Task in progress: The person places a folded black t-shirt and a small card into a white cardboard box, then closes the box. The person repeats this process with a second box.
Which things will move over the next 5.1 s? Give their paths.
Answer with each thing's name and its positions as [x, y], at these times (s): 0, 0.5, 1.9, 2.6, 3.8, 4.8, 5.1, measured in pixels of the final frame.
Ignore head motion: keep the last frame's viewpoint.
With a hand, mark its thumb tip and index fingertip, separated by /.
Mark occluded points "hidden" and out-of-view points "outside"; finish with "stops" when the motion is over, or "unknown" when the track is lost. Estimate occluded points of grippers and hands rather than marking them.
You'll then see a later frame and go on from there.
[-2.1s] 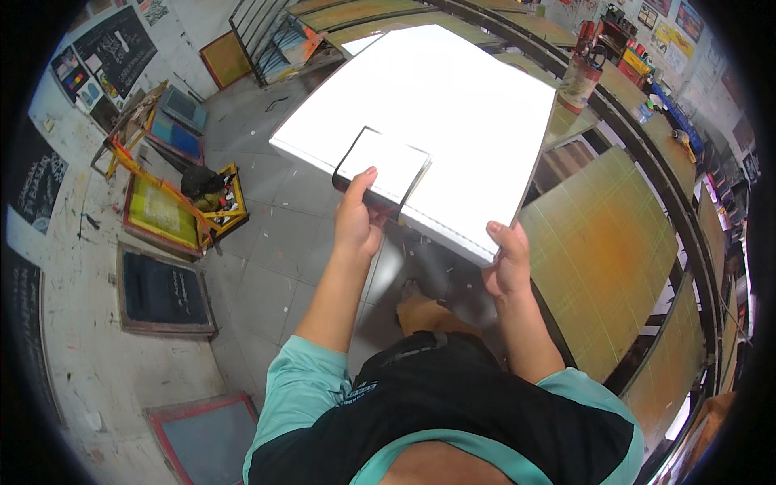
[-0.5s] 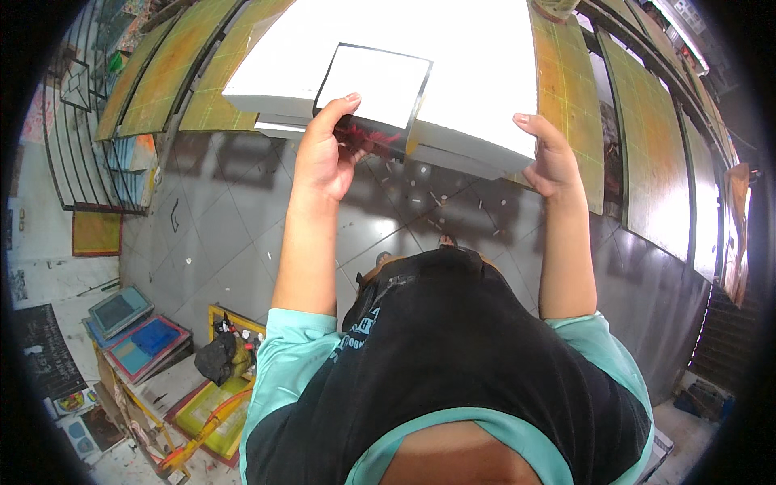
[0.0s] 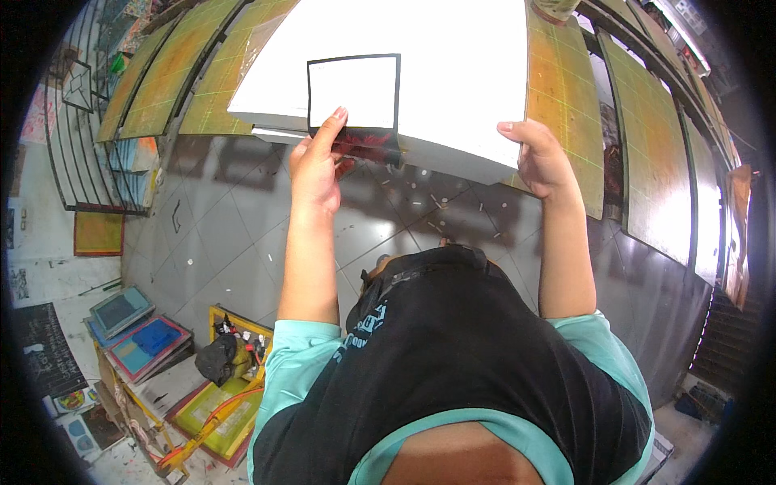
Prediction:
stack of flat white cardboard sheets: [400, 73] [398, 73] [396, 51] stops
black-bordered paper label: [354, 102] [360, 106] [340, 176] [347, 139] [365, 100] [373, 101] [393, 92]
left hand: [338, 114]/[341, 114] [350, 114]/[299, 133] [335, 187]/[318, 178] [414, 160]/[285, 152] [389, 138]/[365, 106] [396, 150]/[370, 107] [439, 150]/[408, 108]
right hand: [505, 123]/[495, 126] [493, 127]/[497, 133] [533, 117]/[543, 114] [517, 126]/[527, 108] [595, 158]/[598, 152] [589, 143]/[600, 134] [455, 139]/[452, 109]

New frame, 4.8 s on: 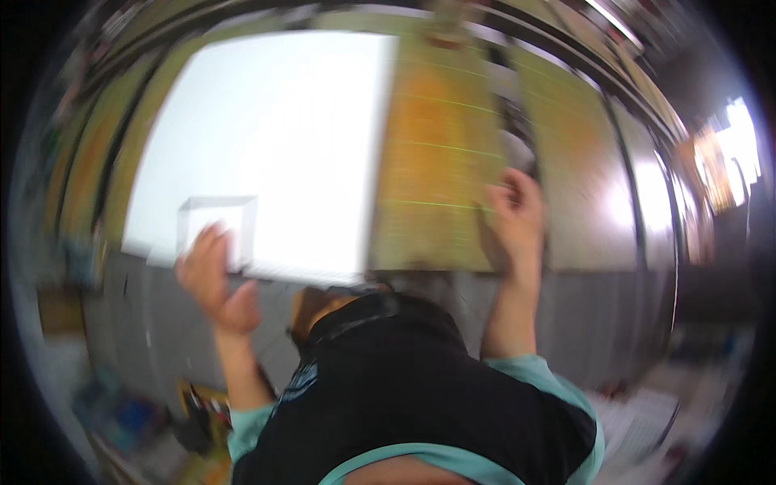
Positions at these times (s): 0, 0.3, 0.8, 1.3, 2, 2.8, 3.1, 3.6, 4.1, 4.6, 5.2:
black-bordered paper label: [221, 228] [221, 223] [276, 217] [303, 220] [301, 219] [310, 220] [304, 218] [297, 218] [297, 216] [292, 218] [287, 217]
left hand: [250, 277]/[222, 232] [275, 285]/[252, 230] [156, 277]/[140, 245] [144, 233]/[132, 226] [130, 238]/[128, 228] [133, 229]/[120, 211] [133, 228]/[119, 209] [105, 224]/[102, 216] [121, 235]/[119, 229] stops
right hand: [490, 190]/[504, 174] [286, 273]/[278, 239] [297, 234]/[303, 229] [314, 242]/[324, 237] [314, 240]/[323, 234] [326, 239]/[331, 233] [319, 239]/[326, 233] [311, 240]/[320, 235] [312, 237]/[321, 234] [307, 240]/[315, 235] [302, 240]/[309, 233]

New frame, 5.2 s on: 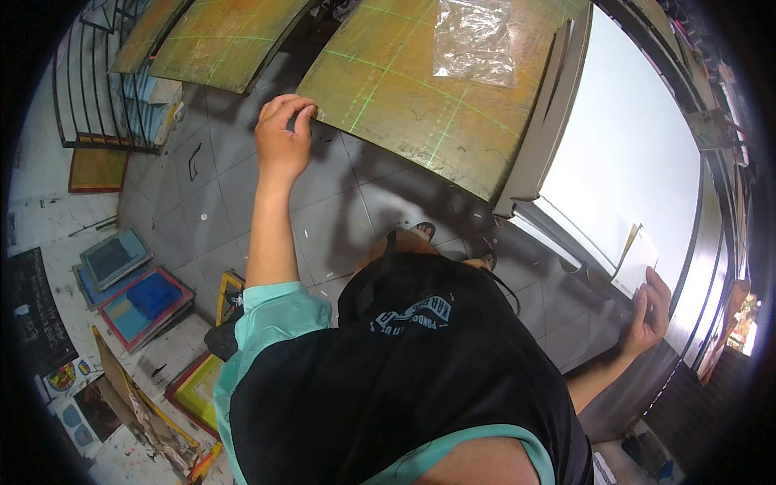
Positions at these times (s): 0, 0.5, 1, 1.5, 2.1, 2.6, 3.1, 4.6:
black-bordered paper label: [634, 261] [634, 259] [631, 261] [634, 273] [653, 302] [653, 302] [653, 302] [637, 272]
small piece of clear tape: [314, 110] [321, 110] [508, 115] [659, 251] [666, 257] [669, 260] [661, 260] [641, 226]
left hand: [312, 109]/[311, 103] [318, 112]/[315, 103] [477, 112]/[500, 110] [659, 250]/[658, 245] [657, 254]/[662, 246] [656, 263]/[663, 253] [651, 259]/[653, 257] [625, 278]/[636, 246]
right hand: [642, 289]/[643, 283] [641, 287]/[642, 283] [635, 287]/[640, 284] [630, 286]/[643, 277] [675, 266]/[659, 267] [672, 272]/[664, 269] [664, 271]/[659, 266] [650, 227]/[647, 223]

